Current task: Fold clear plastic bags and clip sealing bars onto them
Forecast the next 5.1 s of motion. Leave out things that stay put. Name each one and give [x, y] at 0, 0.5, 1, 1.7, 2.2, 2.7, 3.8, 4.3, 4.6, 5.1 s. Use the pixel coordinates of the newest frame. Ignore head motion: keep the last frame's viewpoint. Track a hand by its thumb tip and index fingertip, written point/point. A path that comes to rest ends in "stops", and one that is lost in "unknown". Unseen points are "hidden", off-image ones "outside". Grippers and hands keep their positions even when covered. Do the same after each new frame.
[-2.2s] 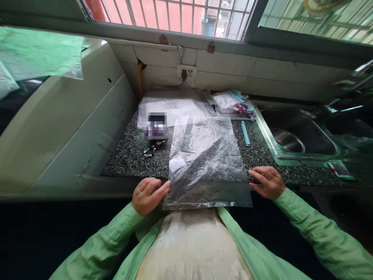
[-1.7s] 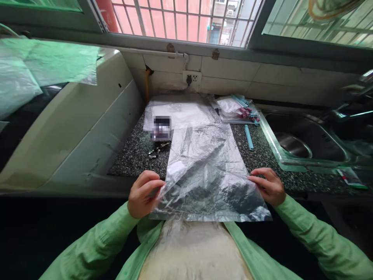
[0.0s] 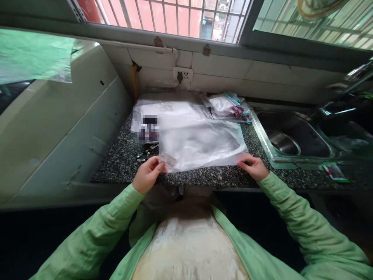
clear plastic bag with a white label: [202, 145] [199, 157] [201, 157] [202, 159] [201, 157] [202, 159] [201, 170] [200, 166] [199, 163] [195, 161]
left hand: [166, 163]/[164, 166] [167, 175]/[164, 173] [170, 176]/[168, 182] [176, 179]/[177, 176] [187, 187]/[192, 181] [169, 187]/[174, 183] [190, 187]/[196, 186] [181, 180]/[186, 180] [177, 180]/[185, 173] [175, 196]/[181, 195]
right hand: [238, 163]/[238, 164] [238, 168]/[240, 172] [239, 165]/[244, 173] [241, 170]/[241, 166] [222, 187]/[225, 174] [240, 186]/[245, 176] [236, 185]/[232, 181] [237, 191]/[235, 192] [230, 189]/[230, 191] [228, 188]/[225, 188]

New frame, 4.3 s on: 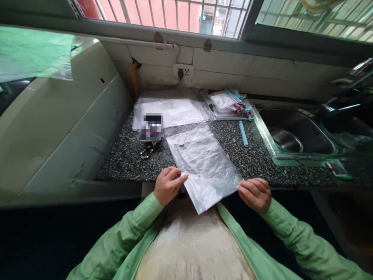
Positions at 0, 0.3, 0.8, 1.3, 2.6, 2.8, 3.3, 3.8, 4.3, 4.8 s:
clear plastic bag with a white label: [203, 163] [201, 160] [198, 158] [193, 161] [193, 168] [194, 169] [192, 176] [190, 180] [197, 180] [195, 167]
left hand: [183, 177]/[189, 177] [180, 177]/[187, 170] [178, 193]/[184, 192] [173, 193]/[179, 191] [171, 192]/[177, 189] [167, 187]/[174, 181] [164, 188]/[171, 184] [164, 191]/[170, 185] [169, 182]/[176, 178] [171, 167]/[170, 171]
right hand: [239, 187]/[237, 188] [233, 186]/[233, 187] [231, 185]/[227, 185] [233, 191]/[229, 192] [208, 129]/[207, 129] [219, 136]/[217, 134] [225, 185]/[220, 170] [213, 181]/[208, 173] [222, 175]/[215, 172] [218, 163]/[221, 167]

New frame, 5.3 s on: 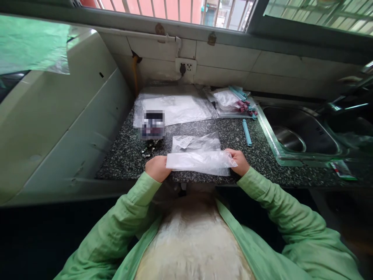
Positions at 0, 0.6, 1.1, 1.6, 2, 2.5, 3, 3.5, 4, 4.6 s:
clear plastic bag with a white label: [199, 156] [197, 148] [199, 149] [197, 148] [198, 151] [198, 149] [201, 152] [202, 154] stops
left hand: [171, 162]/[171, 164] [177, 151]/[170, 163] [180, 158]/[176, 160] [185, 164]/[187, 163] [187, 145]/[188, 142] [179, 168]/[184, 164] [174, 173]/[174, 168] [180, 172]/[179, 173] [182, 179]/[184, 164] [179, 182]/[184, 179]
right hand: [221, 157]/[222, 161] [219, 142]/[219, 147] [222, 144]/[222, 141] [215, 160]/[215, 162] [205, 139]/[203, 135] [211, 160]/[207, 153] [220, 171]/[217, 164] [222, 174]/[219, 167] stops

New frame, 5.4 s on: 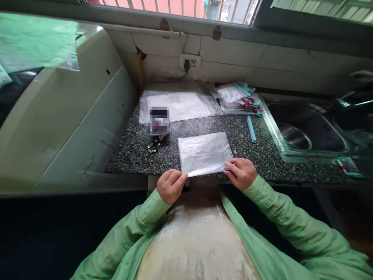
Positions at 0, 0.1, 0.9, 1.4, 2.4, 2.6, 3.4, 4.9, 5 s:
clear plastic bag with a white label: [205, 154] [208, 154] [201, 156] [204, 168] [197, 156] stops
left hand: [184, 178]/[189, 175] [187, 178]/[191, 175] [199, 183]/[203, 182] [185, 186]/[193, 184] [184, 163]/[181, 170] [184, 162]/[179, 170] [185, 166]/[196, 156] [194, 175]/[195, 162] [191, 177]/[192, 162]
right hand: [224, 171]/[224, 164] [212, 175]/[212, 167] [213, 175]/[208, 173] [224, 175]/[216, 173] [215, 160]/[219, 164] [215, 162]/[215, 152] [215, 166]/[210, 159] [216, 177]/[213, 163] [216, 176]/[214, 164]

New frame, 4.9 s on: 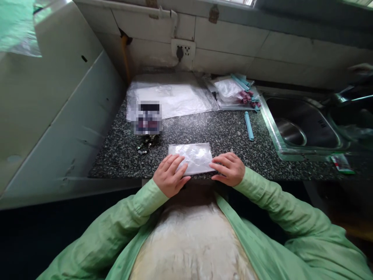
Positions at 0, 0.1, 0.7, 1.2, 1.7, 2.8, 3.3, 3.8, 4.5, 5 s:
clear plastic bag with a white label: [191, 159] [191, 158] [193, 170] [202, 163] [201, 146] [203, 153] [200, 145] [204, 148] [200, 151] [203, 147]
left hand: [189, 177]/[190, 163] [186, 179]/[187, 163] [176, 180]/[183, 172] [191, 157]/[191, 160] [195, 137]/[187, 140] [198, 142]/[184, 145] [195, 138]/[185, 143] [197, 145]/[189, 150] [199, 139]/[190, 145] [200, 141]/[194, 146]
right hand: [211, 178]/[208, 164] [212, 178]/[210, 165] [218, 171]/[215, 170] [210, 155]/[207, 144] [200, 134]/[203, 137] [195, 138]/[198, 140] [203, 128]/[206, 129] [203, 128]/[207, 128] [199, 131]/[201, 131] [202, 124]/[205, 124]

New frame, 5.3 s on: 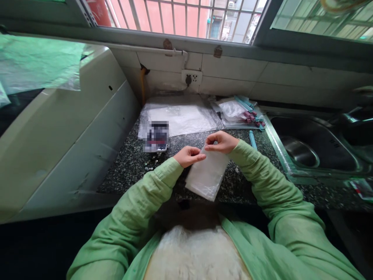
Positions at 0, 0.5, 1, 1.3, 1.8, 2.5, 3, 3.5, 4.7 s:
clear plastic bag with a white label: [207, 173] [206, 172] [204, 164] [202, 168] [199, 170] [200, 164] [205, 175] [205, 162] [205, 161]
left hand: [208, 158]/[199, 162] [208, 157]/[202, 161] [201, 151]/[200, 154] [200, 148]/[190, 155] [196, 144]/[189, 152] [193, 142]/[185, 151] [201, 149]/[194, 155] [193, 142]/[188, 150] [195, 144]/[190, 149]
right hand: [205, 149]/[207, 149] [204, 147]/[206, 147] [206, 144]/[209, 145] [203, 148]/[208, 149] [200, 150]/[204, 151] [207, 145]/[212, 147] [204, 151]/[208, 153] [205, 149]/[211, 150] [206, 154]/[213, 155]

